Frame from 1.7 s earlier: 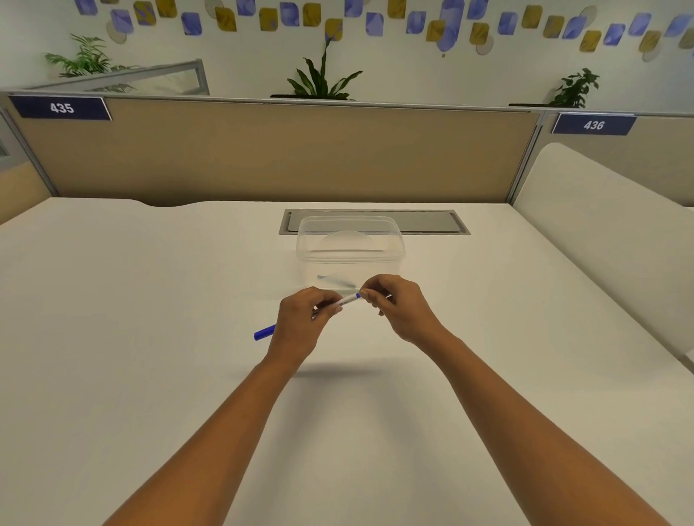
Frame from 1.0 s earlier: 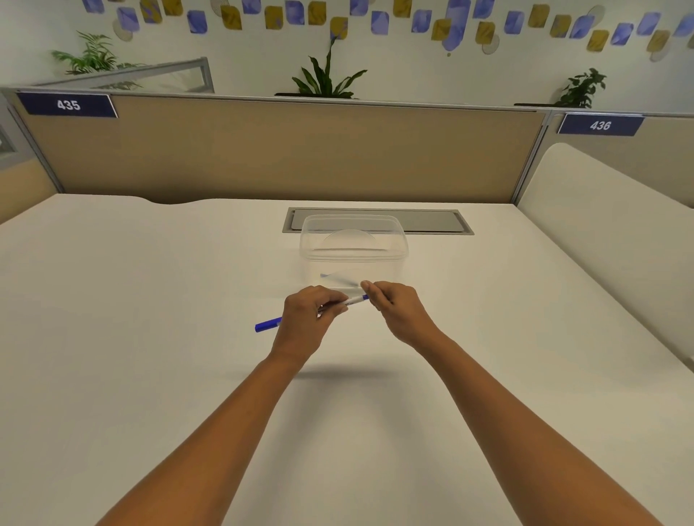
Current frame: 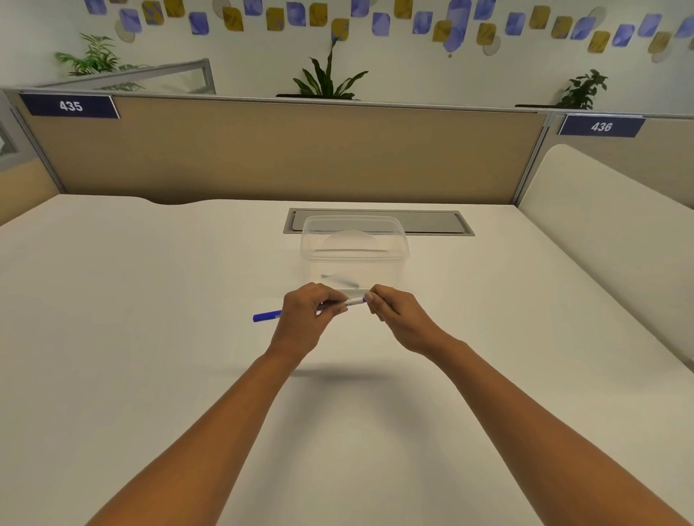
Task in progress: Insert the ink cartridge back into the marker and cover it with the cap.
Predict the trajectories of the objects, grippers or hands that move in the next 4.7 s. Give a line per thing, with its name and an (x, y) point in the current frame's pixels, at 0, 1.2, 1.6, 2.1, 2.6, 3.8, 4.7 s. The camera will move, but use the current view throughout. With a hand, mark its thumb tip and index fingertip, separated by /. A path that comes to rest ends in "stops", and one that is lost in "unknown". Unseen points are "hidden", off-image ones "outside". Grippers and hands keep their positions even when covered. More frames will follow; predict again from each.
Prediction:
white marker with blue cap: (313, 309) (317, 307) (316, 304) (317, 299) (317, 301) (340, 297) (381, 289)
left hand: (343, 305)/(343, 297) (343, 304)/(346, 296) (346, 306)/(347, 295) (348, 307)/(349, 300) (345, 292)/(348, 287) (341, 265)/(354, 266) (364, 319)/(358, 328)
right hand: (367, 292)/(375, 314) (371, 295)/(369, 300) (371, 296)/(376, 315) (369, 292)/(377, 315) (378, 282)/(365, 295) (345, 286)/(340, 278) (427, 242)/(397, 282)

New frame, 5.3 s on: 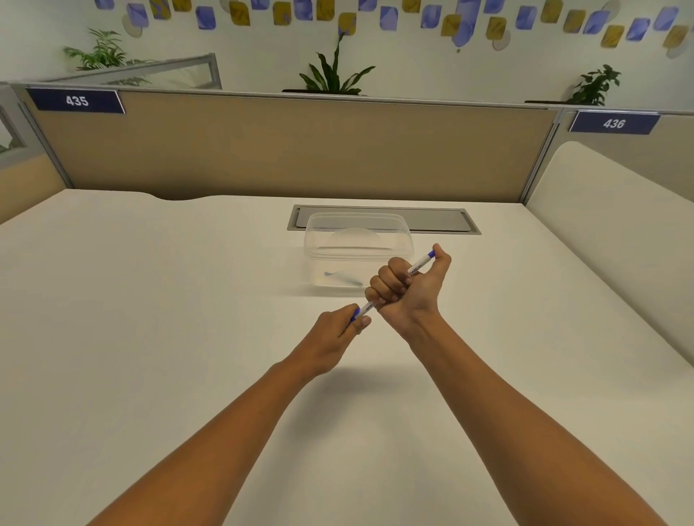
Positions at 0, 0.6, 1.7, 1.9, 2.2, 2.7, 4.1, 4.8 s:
white marker with blue cap: (390, 287) (392, 289) (327, 303) (325, 303) (330, 304) (323, 295) (315, 305) (361, 300)
left hand: (368, 315)/(353, 331) (369, 317)/(356, 334) (356, 283)/(357, 298) (360, 286)/(358, 302) (366, 286)/(361, 309) (358, 284)/(355, 299) (346, 328)/(347, 320) (335, 301)/(331, 272)
right hand: (429, 245)/(408, 285) (428, 248)/(410, 286) (380, 278)/(368, 282) (379, 285)/(371, 295) (382, 287)/(381, 296) (376, 285)/(380, 301) (355, 326)/(349, 333) (382, 327)/(386, 317)

